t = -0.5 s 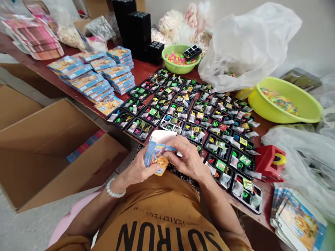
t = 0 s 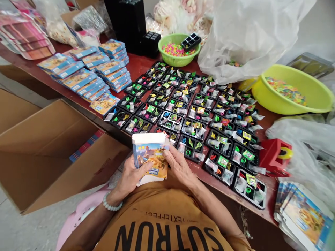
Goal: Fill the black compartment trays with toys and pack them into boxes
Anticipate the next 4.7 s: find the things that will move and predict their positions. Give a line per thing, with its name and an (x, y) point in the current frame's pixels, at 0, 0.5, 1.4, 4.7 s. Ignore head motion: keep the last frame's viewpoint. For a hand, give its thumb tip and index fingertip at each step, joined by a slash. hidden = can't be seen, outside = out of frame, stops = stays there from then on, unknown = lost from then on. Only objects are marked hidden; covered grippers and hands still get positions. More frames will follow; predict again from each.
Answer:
blue printed toy box: (150, 159) (148, 160) (146, 171) (165, 163)
left hand: (155, 162)/(152, 152) (143, 151)/(133, 141) (136, 156)/(135, 155) (158, 149)/(158, 146)
right hand: (162, 150)/(154, 149) (160, 148)/(160, 136) (148, 154)/(151, 154) (289, 174)/(290, 181)

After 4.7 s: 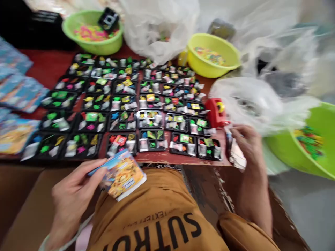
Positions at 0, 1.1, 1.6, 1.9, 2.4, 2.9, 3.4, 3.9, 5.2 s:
blue printed toy box: (121, 176) (79, 192) (83, 205) (63, 198) (48, 200) (42, 201) (37, 203) (37, 198) (48, 200)
black toy tray with green and pink toys: (82, 146) (82, 146) (82, 146) (82, 146) (81, 150) (67, 163) (65, 164) (77, 156) (82, 150)
left hand: (105, 166)/(105, 163) (39, 214)/(42, 202) (99, 211)/(87, 184) (78, 199)/(54, 185) (61, 205)/(46, 184) (61, 204)/(33, 189) (55, 207)/(29, 190) (67, 198)/(20, 190) (69, 204)/(55, 185)
right hand: (226, 128)/(228, 132) (111, 182)/(107, 176) (76, 176)/(77, 175) (76, 166)/(80, 141) (87, 163)/(83, 139) (79, 176)/(67, 149) (76, 178)/(63, 150) (88, 168)/(78, 143) (92, 163)/(80, 140)

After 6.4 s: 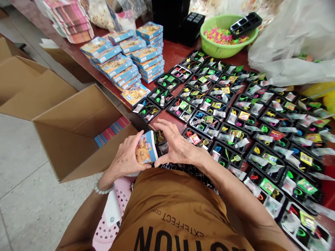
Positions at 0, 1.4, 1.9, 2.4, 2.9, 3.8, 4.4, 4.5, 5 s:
blue printed toy box: (146, 149) (163, 170) (166, 174) (168, 174) (169, 175) (167, 124) stops
left hand: (147, 161)/(142, 131) (156, 166)/(141, 152) (154, 162)/(147, 158) (159, 160)/(157, 157) (161, 168)/(162, 168) (162, 121)/(160, 116) (158, 117)/(162, 116) (158, 117)/(162, 116) (161, 123)/(165, 119)
right hand: (151, 168)/(149, 126) (171, 164)/(175, 144) (179, 158)/(178, 156) (171, 157)/(178, 160) (177, 168)/(175, 165) (176, 117)/(176, 119) (172, 117)/(170, 118) (172, 117)/(170, 117) (171, 117)/(168, 114)

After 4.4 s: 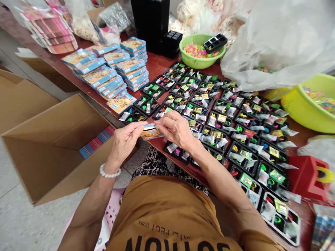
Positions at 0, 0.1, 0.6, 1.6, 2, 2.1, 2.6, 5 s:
blue printed toy box: (152, 132) (151, 132) (152, 132) (154, 130) (159, 167) (159, 165) (159, 158) hidden
left hand: (142, 125)/(147, 124) (142, 125)/(146, 124) (145, 131)/(149, 127) (145, 125)/(148, 122) (149, 144)/(149, 140) (151, 151)/(149, 144) (154, 152)/(150, 144) unknown
right hand: (155, 124)/(154, 125) (155, 124)/(155, 124) (155, 124)/(153, 122) (156, 120)/(157, 122) (148, 141)/(149, 144) (148, 140)/(150, 144) (153, 126)/(157, 135) outside

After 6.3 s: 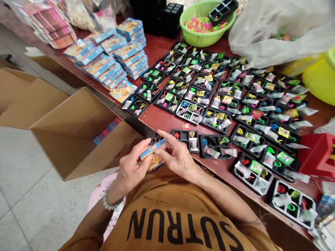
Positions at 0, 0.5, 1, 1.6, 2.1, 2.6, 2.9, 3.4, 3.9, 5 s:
blue printed toy box: (153, 155) (153, 155) (141, 156) (111, 87) (113, 86) (121, 90) stops
black toy tray with red and pink toys: (185, 140) (185, 140) (185, 140) (185, 140) (185, 140) (185, 140) (182, 140) (182, 138) (180, 137) (176, 139)
left hand: (149, 154)/(149, 140) (149, 159)/(151, 145) (133, 156)/(132, 149) (101, 91)/(105, 94) (107, 94)/(103, 95) unknown
right hand: (152, 148)/(152, 133) (152, 153)/(156, 140) (152, 155)/(154, 144) (138, 92)/(127, 87) (139, 121)/(133, 119) (172, 171)/(164, 169) (182, 150)/(181, 147) (184, 123)/(184, 123) (184, 123)/(182, 121) (185, 124)/(185, 126)

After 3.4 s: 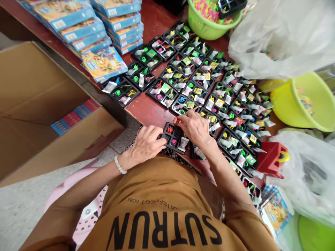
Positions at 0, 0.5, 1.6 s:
small red and yellow packet: (177, 121) (176, 121) (181, 126)
left hand: (163, 143)/(162, 142) (164, 143)/(162, 143) (139, 137)/(138, 138)
right hand: (180, 121)/(179, 121) (180, 122)/(177, 119) (184, 125)/(184, 126)

